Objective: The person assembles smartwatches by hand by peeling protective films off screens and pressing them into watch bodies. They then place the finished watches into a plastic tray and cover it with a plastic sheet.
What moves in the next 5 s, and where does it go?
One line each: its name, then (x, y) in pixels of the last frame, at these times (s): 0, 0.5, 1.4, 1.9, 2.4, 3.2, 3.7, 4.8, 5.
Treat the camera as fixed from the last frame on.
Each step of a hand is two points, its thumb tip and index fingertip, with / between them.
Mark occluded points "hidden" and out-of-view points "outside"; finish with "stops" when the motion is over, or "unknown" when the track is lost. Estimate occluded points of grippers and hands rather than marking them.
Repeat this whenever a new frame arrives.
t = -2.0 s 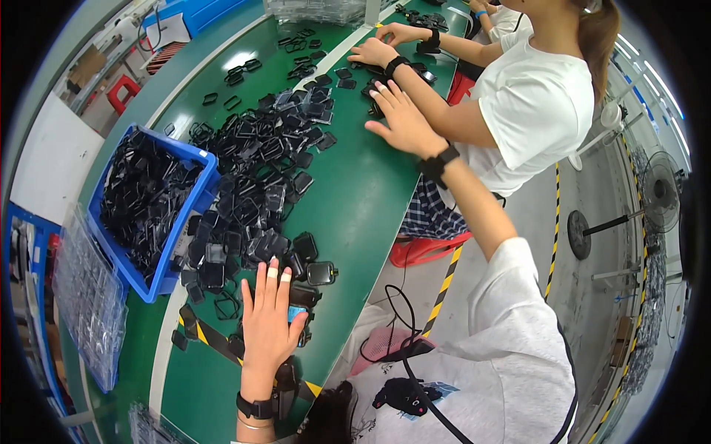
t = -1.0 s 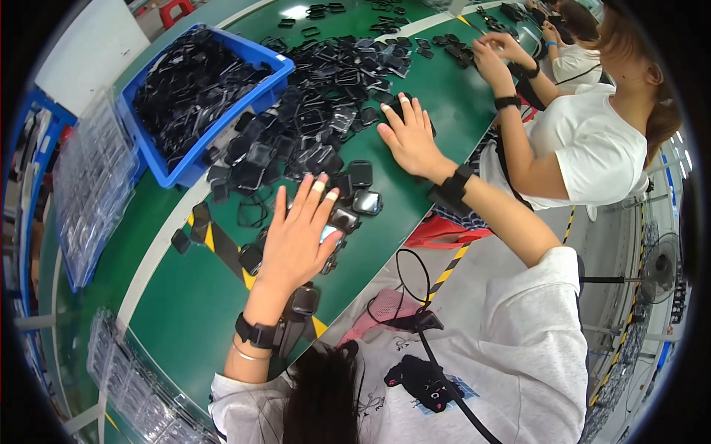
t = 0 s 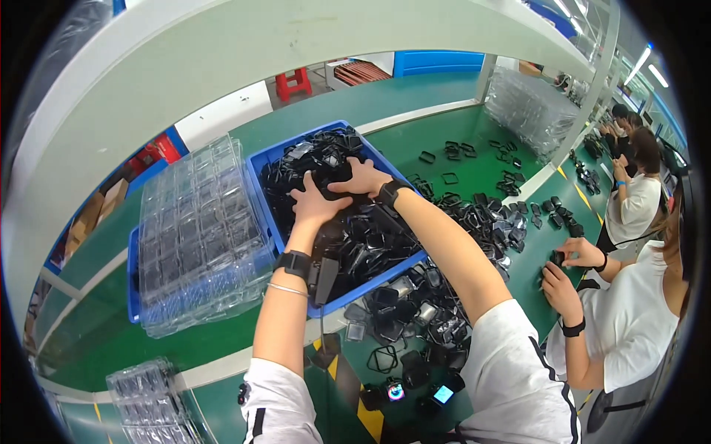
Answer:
black smartwatch body: (373, 396) (373, 396) (373, 396) (355, 394) (357, 410) (362, 414) (356, 409) (353, 418) (354, 419)
black watch screen: hidden hidden hidden (430, 340) (382, 419) (353, 420) (349, 426) (353, 425) (357, 421)
handful of black watch screens: (331, 181) (336, 187) (393, 300) (380, 309) stops
left hand: (347, 204)/(303, 173) (358, 198)/(326, 177) (363, 354)/(363, 329) (363, 394)/(344, 372) (374, 415)/(354, 387) (392, 426)/(371, 388) (361, 410)/(353, 389) (379, 426)/(369, 393) (378, 425)/(365, 388)
right hand: (333, 191)/(356, 155) (332, 194)/(338, 194) (449, 306)/(439, 294) (437, 331)/(437, 328) (421, 410)/(427, 414) (384, 415)/(375, 401) (403, 413)/(408, 396) (384, 412)/(381, 399) (385, 407)/(381, 395)

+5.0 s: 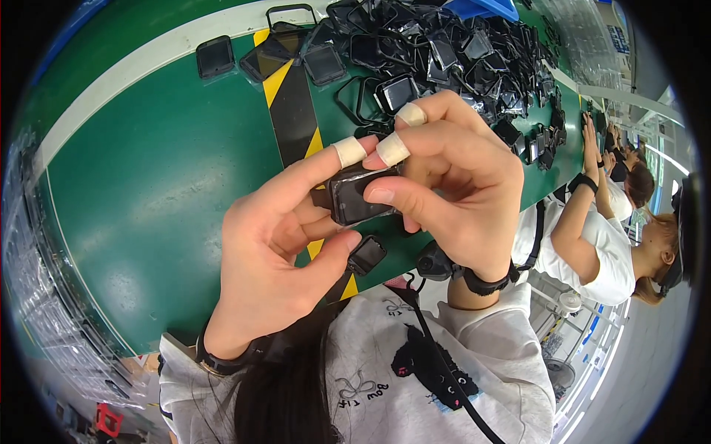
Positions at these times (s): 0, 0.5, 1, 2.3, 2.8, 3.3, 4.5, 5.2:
black smartwatch body: (347, 191) (373, 213) (353, 231) (117, 228) stops
black smartwatch body: (367, 255) (367, 255) hidden (371, 206) (351, 203) (359, 181) (367, 234) (337, 253)
black watch screen: (362, 196) (375, 209) (350, 229) (113, 229) stops
black watch screen: hidden hidden hidden (459, 232) (454, 231) (397, 205) (366, 227) (336, 248)
left hand: (351, 230)/(352, 132) (345, 223)/(352, 175) (330, 236)/(327, 218) (376, 250)/(362, 168) (362, 225)/(343, 148) (362, 207)/(350, 139) (365, 246)/(342, 217) (339, 259)/(323, 240)
right hand: (375, 191)/(383, 156) (366, 233)/(383, 187) (347, 245)/(365, 206) (457, 238)/(491, 251) (453, 241)/(478, 203) (401, 225)/(419, 180) (373, 247)/(383, 201) (353, 273)/(358, 231)

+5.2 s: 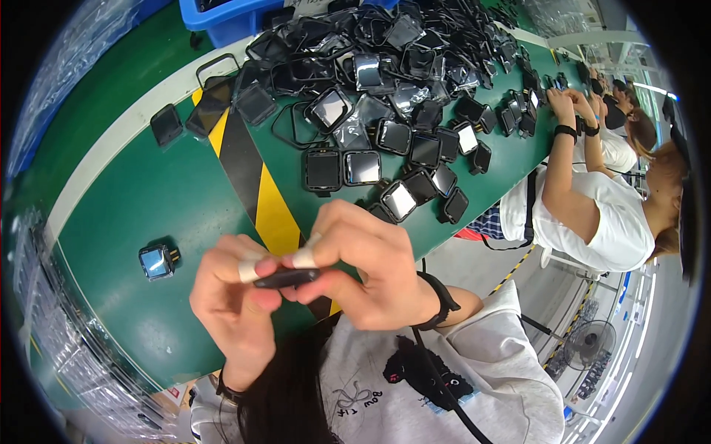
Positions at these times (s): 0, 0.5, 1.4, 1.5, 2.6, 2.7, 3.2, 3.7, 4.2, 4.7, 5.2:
black smartwatch body: (287, 279) (160, 262) stops
black smartwatch body: (322, 170) (322, 170) (289, 205) (295, 208) (315, 244) (326, 242) (274, 238) (217, 228) stops
black smartwatch body: (362, 168) (362, 168) (362, 168) (362, 168) (362, 168) (362, 168) (362, 168) (366, 168) (321, 198) (283, 215) (287, 192)
black watch screen: (287, 274) (158, 264) stops
black watch screen: hidden (385, 76) (372, 230) (368, 233) (325, 237) (327, 237) (275, 242) (215, 229) stops
black watch screen: hidden hidden hidden hidden hidden hidden hidden hidden (359, 85) (390, 231) (358, 244)
left hand: (275, 286)/(265, 271) (303, 203)/(298, 159) (292, 239)/(261, 179) (298, 241)/(269, 179) (304, 256)/(287, 223) (314, 255)/(299, 227) (264, 239)/(257, 226) (337, 209)/(352, 174) (342, 215)/(312, 176) (315, 235)/(270, 176) (290, 227)/(264, 160)
right hand: (300, 295)/(294, 258) (378, 75)/(383, 56) (391, 231)/(402, 217) (385, 231)/(397, 216) (322, 251)/(327, 214) (323, 256)/(330, 221) (294, 243)/(284, 206) (344, 111)/(325, 76) (375, 97)/(369, 74) (397, 241)/(415, 255) (369, 230)/(359, 222)

